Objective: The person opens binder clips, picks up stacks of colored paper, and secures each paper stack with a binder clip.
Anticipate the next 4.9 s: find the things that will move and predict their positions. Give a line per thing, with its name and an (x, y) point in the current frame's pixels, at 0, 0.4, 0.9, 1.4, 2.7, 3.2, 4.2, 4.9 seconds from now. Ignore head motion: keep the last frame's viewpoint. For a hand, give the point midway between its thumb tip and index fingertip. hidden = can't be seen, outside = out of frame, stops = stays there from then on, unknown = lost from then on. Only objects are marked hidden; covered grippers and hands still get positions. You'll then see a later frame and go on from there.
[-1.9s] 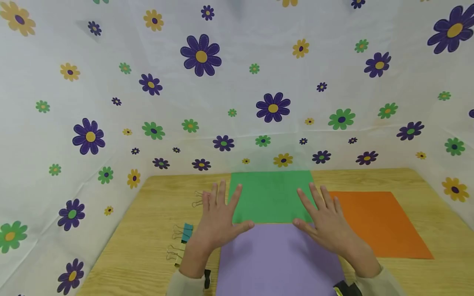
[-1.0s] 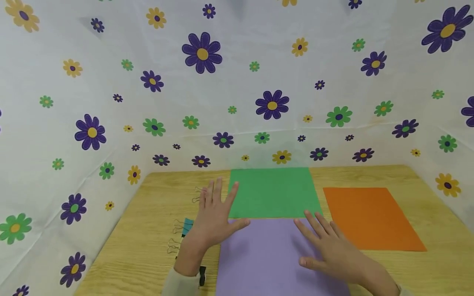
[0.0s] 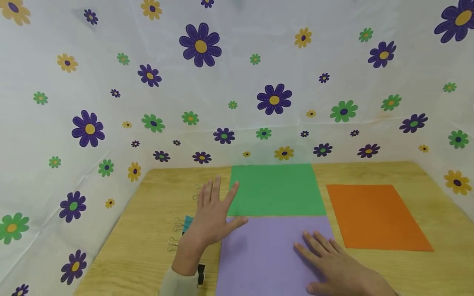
blue binder clip: (188, 223) (188, 223) (188, 223) (188, 223) (188, 223) (190, 226) (185, 199) (194, 182)

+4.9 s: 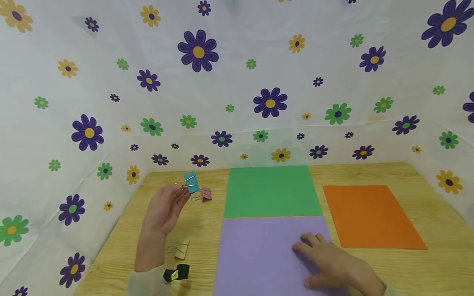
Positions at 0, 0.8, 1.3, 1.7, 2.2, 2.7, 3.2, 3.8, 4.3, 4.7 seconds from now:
blue binder clip: (192, 183) (180, 174) (174, 174) stops
left hand: (175, 184) (170, 176) (166, 180) stops
right hand: (288, 258) (287, 255) (287, 253) (288, 249) (290, 248) (292, 247) (296, 244) (297, 243) (300, 240) (301, 239)

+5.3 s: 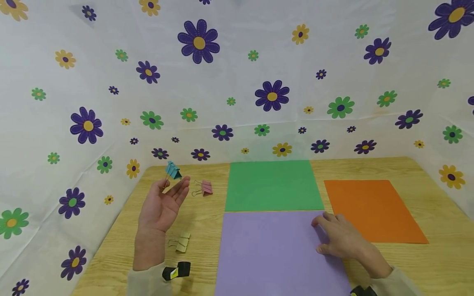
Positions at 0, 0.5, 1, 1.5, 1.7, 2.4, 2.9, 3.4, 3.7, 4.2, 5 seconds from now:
purple paper stack: (278, 253) (279, 254) (279, 254) (280, 254) (280, 254) (279, 252) (279, 251) (280, 250) (281, 246) (284, 242) (287, 218)
right hand: (302, 233) (301, 229) (301, 228) (302, 225) (303, 225) (306, 230) (309, 215) (306, 224) (306, 217) (310, 214) (317, 192)

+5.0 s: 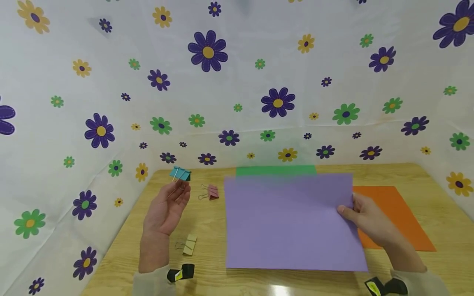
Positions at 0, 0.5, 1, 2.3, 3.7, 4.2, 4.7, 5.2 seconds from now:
blue binder clip: (181, 174) (187, 175) (189, 177) (206, 182) (208, 185) (212, 186) (217, 189) (220, 191)
purple paper stack: (293, 222) (289, 201) (293, 191) (306, 190) (305, 191) (306, 191) (304, 194) (303, 195)
left hand: (175, 178) (178, 179) (181, 179) (191, 179) (193, 183) (196, 184) (201, 187) (203, 188)
right hand: (323, 197) (322, 183) (328, 177) (338, 178) stops

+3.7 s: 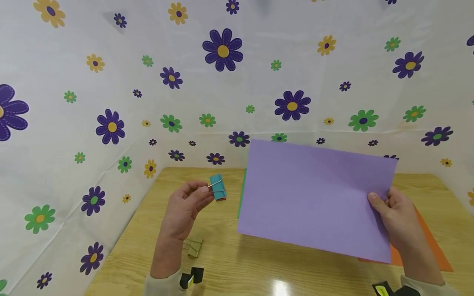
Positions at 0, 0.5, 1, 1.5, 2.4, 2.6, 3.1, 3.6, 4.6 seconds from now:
blue binder clip: (218, 187) (221, 189) (226, 192) (229, 194) (232, 196) (233, 197) (235, 199) (236, 199) (239, 200)
purple paper stack: (318, 199) (319, 199) (317, 202) (316, 203) (315, 205) (315, 206) (314, 207) stops
left hand: (202, 185) (205, 186) (210, 189) (212, 190) (215, 191) (216, 192) (219, 194) (219, 193) (222, 194)

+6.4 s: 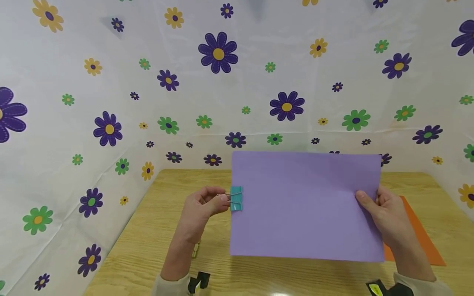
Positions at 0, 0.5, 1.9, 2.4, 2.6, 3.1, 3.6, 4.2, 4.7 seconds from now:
blue binder clip: (236, 198) (233, 199) (237, 211) (237, 215) (237, 216) (239, 225) (238, 236) (238, 244) (235, 244)
purple paper stack: (306, 206) (301, 204) (301, 222) (301, 223) (301, 224) (301, 232) (299, 246) (299, 254) (292, 253)
left hand: (219, 193) (215, 192) (219, 204) (221, 207) (221, 209) (223, 219) (222, 232) (223, 238) (220, 241)
right hand: (340, 185) (340, 184) (337, 201) (339, 205) (339, 206) (339, 216) (340, 232) (336, 235) (329, 239)

